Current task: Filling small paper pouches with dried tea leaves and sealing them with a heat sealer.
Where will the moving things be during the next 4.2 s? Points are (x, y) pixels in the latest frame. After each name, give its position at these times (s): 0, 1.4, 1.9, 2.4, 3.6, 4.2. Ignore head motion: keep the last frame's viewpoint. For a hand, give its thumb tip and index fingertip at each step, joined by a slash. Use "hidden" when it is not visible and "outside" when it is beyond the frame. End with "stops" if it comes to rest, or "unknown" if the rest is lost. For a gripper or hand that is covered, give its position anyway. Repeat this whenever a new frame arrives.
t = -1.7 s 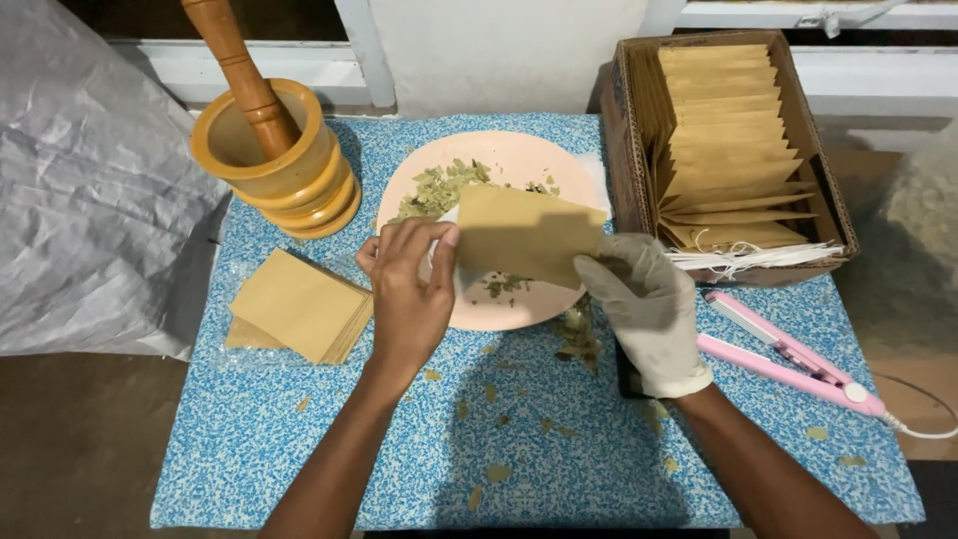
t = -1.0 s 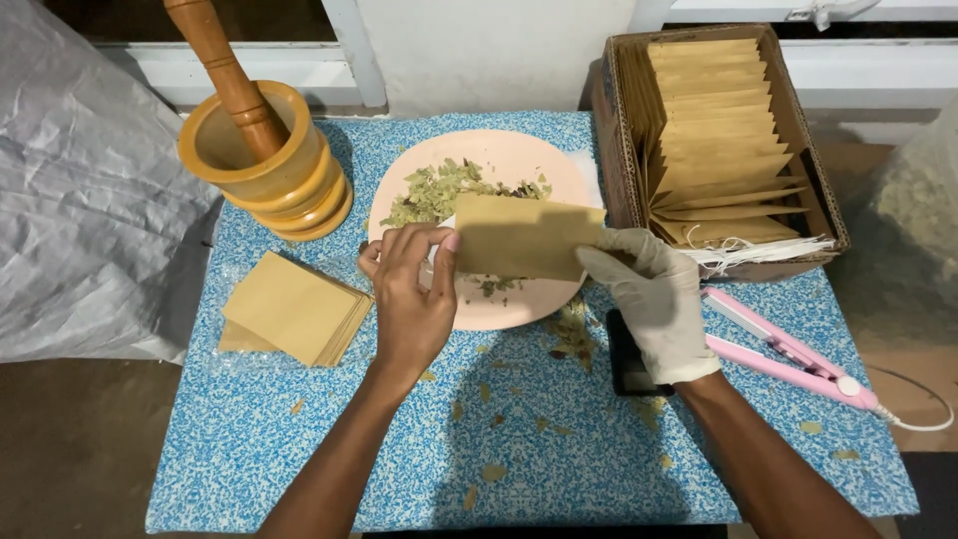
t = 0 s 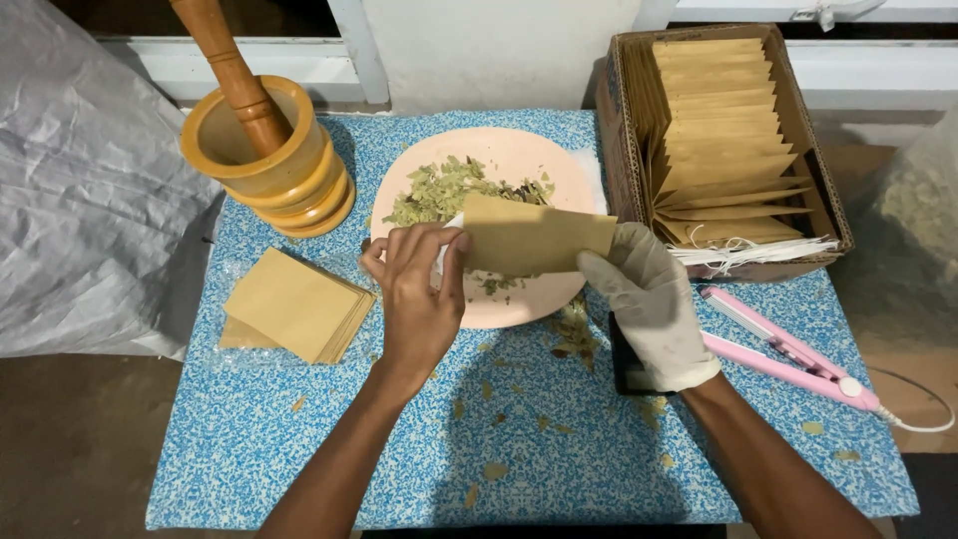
brown paper pouch: (537, 235) (523, 256) (537, 235) (539, 235) (527, 298) (529, 306)
white tea bag: (449, 240) (458, 227) (445, 264) hidden (488, 216) (540, 251)
left hand: (458, 242)/(468, 237) (450, 239)/(465, 234) (471, 248)/(476, 252) (472, 248)/(469, 261) (499, 271)/(488, 242) (553, 351)/(533, 264)
right hand: (583, 256)/(580, 238) (577, 265)/(549, 252) (599, 273)/(566, 231) (572, 263)/(576, 221) (563, 293)/(550, 281) (588, 296)/(552, 336)

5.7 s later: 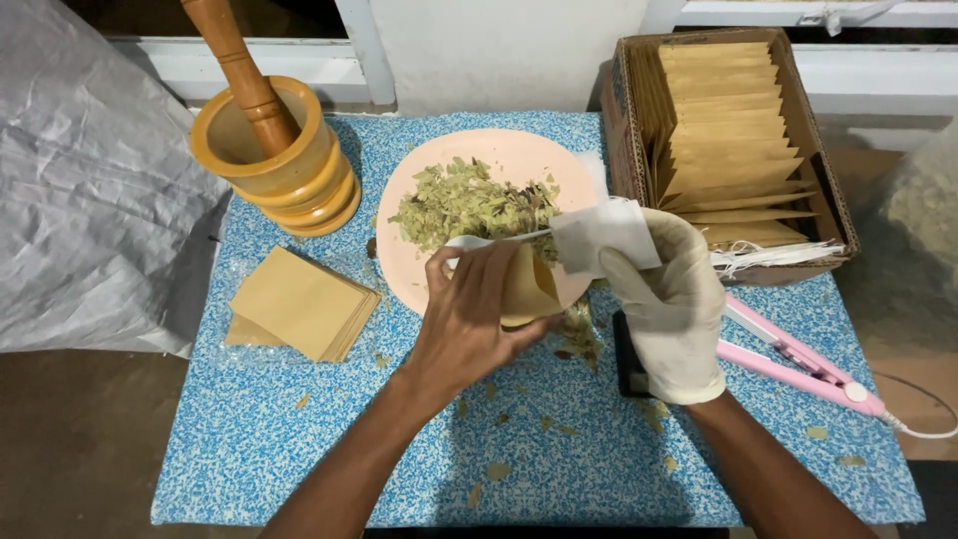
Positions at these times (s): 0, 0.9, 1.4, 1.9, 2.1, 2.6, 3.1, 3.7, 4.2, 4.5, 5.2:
brown paper pouch: (521, 287) (514, 279) (514, 280) (516, 283) (517, 285) (522, 287) (524, 297) (532, 320) (540, 331) stops
white tea bag: (603, 238) (576, 258) (576, 261) (580, 259) (574, 264) (565, 274) (570, 286) (580, 296) hidden hidden hidden
left hand: (559, 322)/(517, 248) (552, 314)/(506, 238) (559, 320)/(508, 239) (557, 321)/(512, 239) (558, 320)/(515, 241) (558, 323)/(520, 241) (559, 343)/(532, 250) (560, 380)/(555, 270) (569, 399)/(562, 282) (572, 398)/(569, 286) (572, 400)/(571, 283)
right hand: (599, 247)/(631, 207) (567, 266)/(590, 224) (567, 268)/(589, 222) (569, 264)/(593, 218) (552, 269)/(571, 228) (544, 279)/(554, 240) (603, 302)/(571, 244) (604, 330)/(585, 327) (601, 356)/(566, 351) (585, 350)/(559, 324) (594, 345)/(579, 334)

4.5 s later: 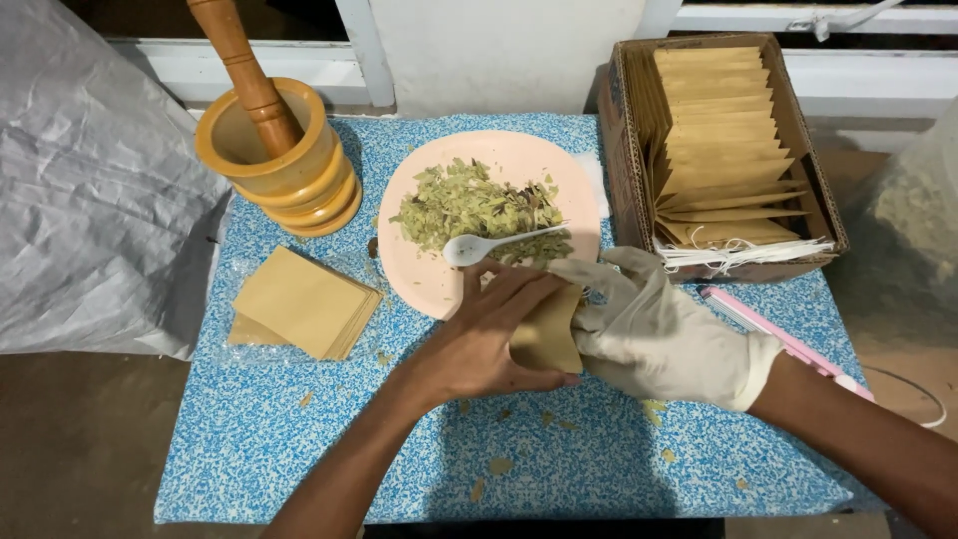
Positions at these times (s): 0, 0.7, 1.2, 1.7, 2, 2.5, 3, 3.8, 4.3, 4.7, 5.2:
left hand: (572, 392)/(568, 283) (572, 394)/(570, 280) (566, 376)/(552, 266) (567, 373)/(554, 266) (569, 378)/(566, 281) (569, 382)/(560, 273) (572, 388)/(561, 276) stops
right hand: (584, 346)/(559, 320) (593, 339)/(579, 329) (600, 318)/(593, 310) (589, 329)/(579, 320) (604, 359)/(590, 366) (635, 337)/(572, 315) (610, 355)/(642, 366) (616, 370)/(594, 356) (628, 339)/(601, 354) (601, 363)/(598, 370) (602, 366)/(620, 369)

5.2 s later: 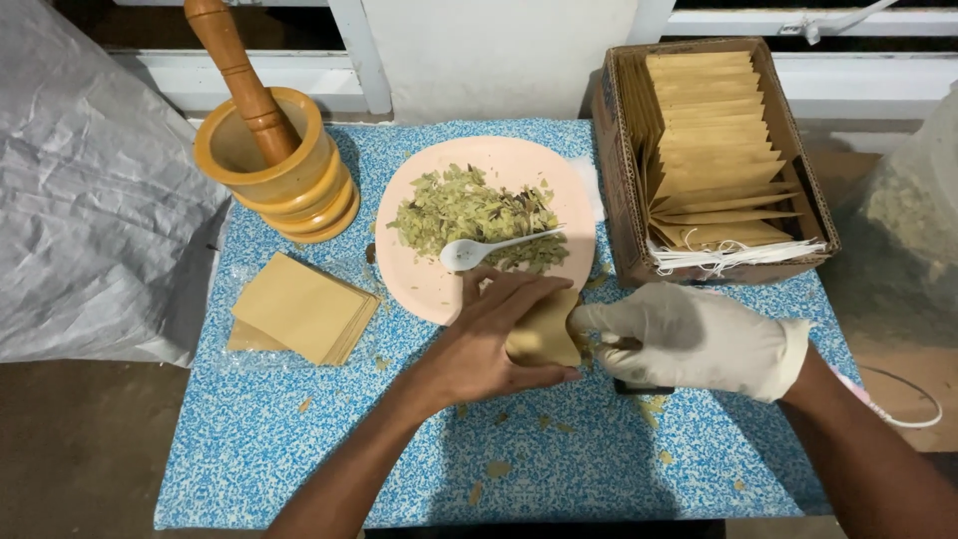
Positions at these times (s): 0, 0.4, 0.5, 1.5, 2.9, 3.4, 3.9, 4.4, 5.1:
brown paper pouch: (540, 329) (542, 327) (541, 327) (538, 319) (542, 322) (542, 323) (529, 296) (550, 292) (547, 324)
left hand: (570, 388)/(562, 283) (570, 386)/(563, 280) (570, 386)/(563, 280) (571, 376)/(559, 276) (574, 381)/(561, 276) (574, 375)/(564, 277) (564, 349)/(533, 248) (539, 290)/(531, 274) (531, 286)/(513, 327)
right hand: (600, 367)/(618, 369) (592, 351)/(572, 343) (589, 347)/(569, 337) (590, 346)/(585, 359) (600, 348)/(571, 332) (596, 332)/(568, 334) (536, 338)/(539, 273) (545, 309)/(546, 275) (546, 308)/(547, 288)

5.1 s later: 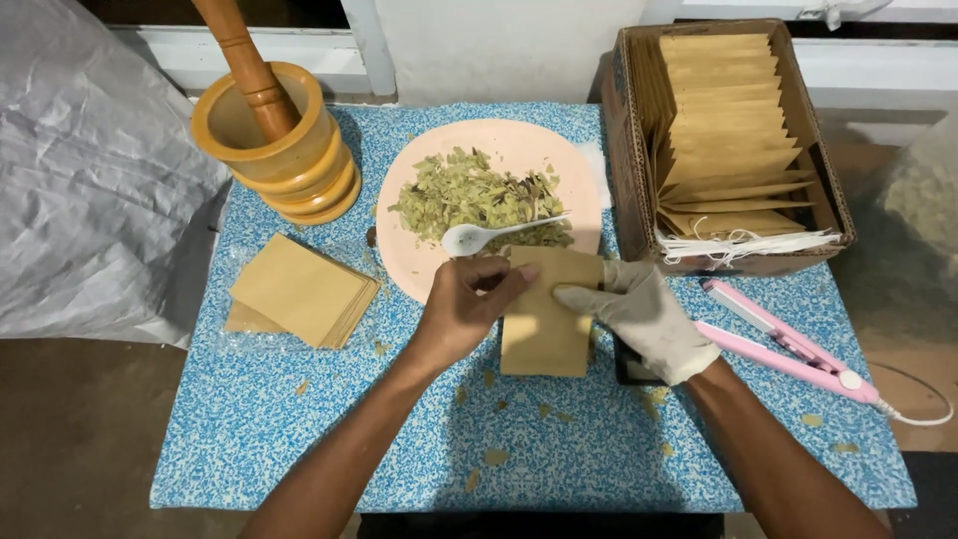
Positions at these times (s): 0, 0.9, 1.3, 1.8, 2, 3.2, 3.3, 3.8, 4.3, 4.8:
brown paper pouch: (548, 310) (552, 292) (559, 291) (557, 288) (555, 288) (550, 310) stops
pink heat sealer iron: (789, 346) (789, 346) (789, 346) (771, 348) (715, 302) (607, 270) (605, 271) (611, 271) (608, 272) (614, 277)
left hand: (532, 270)/(513, 312) (530, 272)/(525, 278) (533, 272)/(538, 271) (528, 267)/(535, 265) (528, 267)/(533, 267) (538, 279)/(538, 281) stops
right hand: (548, 293)/(549, 274) (580, 280)/(582, 260) (725, 358)/(762, 270) (731, 366)/(714, 305) (683, 321)/(665, 265) (559, 293)/(569, 281) (563, 293)/(573, 285) (553, 290)/(565, 275) (559, 293)/(568, 282) (557, 296)/(569, 287)

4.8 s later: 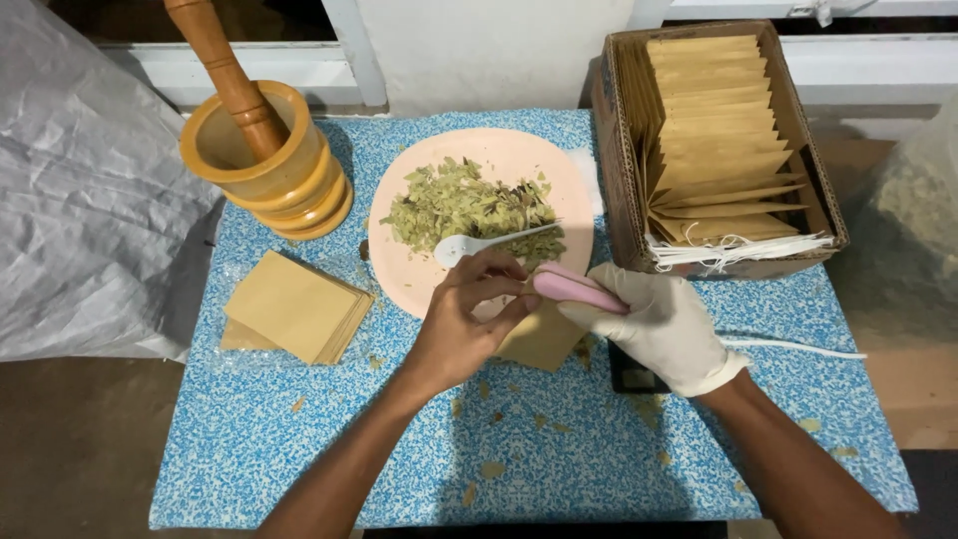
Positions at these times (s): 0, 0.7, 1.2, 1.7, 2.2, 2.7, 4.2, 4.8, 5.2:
brown paper pouch: (546, 322) (547, 319) (550, 311) (550, 310) (558, 305) (562, 301) (568, 302) stops
pink heat sealer iron: (599, 296) (608, 299) (614, 293) (616, 291) (623, 285) (629, 280) (634, 279) stops
left hand: (534, 300)/(530, 300) (541, 300)/(531, 303) (541, 311)/(529, 314) (538, 322)/(508, 325) (539, 326)/(506, 327) (537, 326)/(509, 328) (535, 324)/(512, 320) stops
right hand: (549, 310)/(561, 301) (557, 304)/(571, 299) (564, 297)/(579, 295) (570, 292)/(585, 294) (583, 289)/(596, 286) (584, 285)/(596, 282) (600, 279)/(611, 290) (599, 281)/(611, 290) (607, 279)/(618, 285)

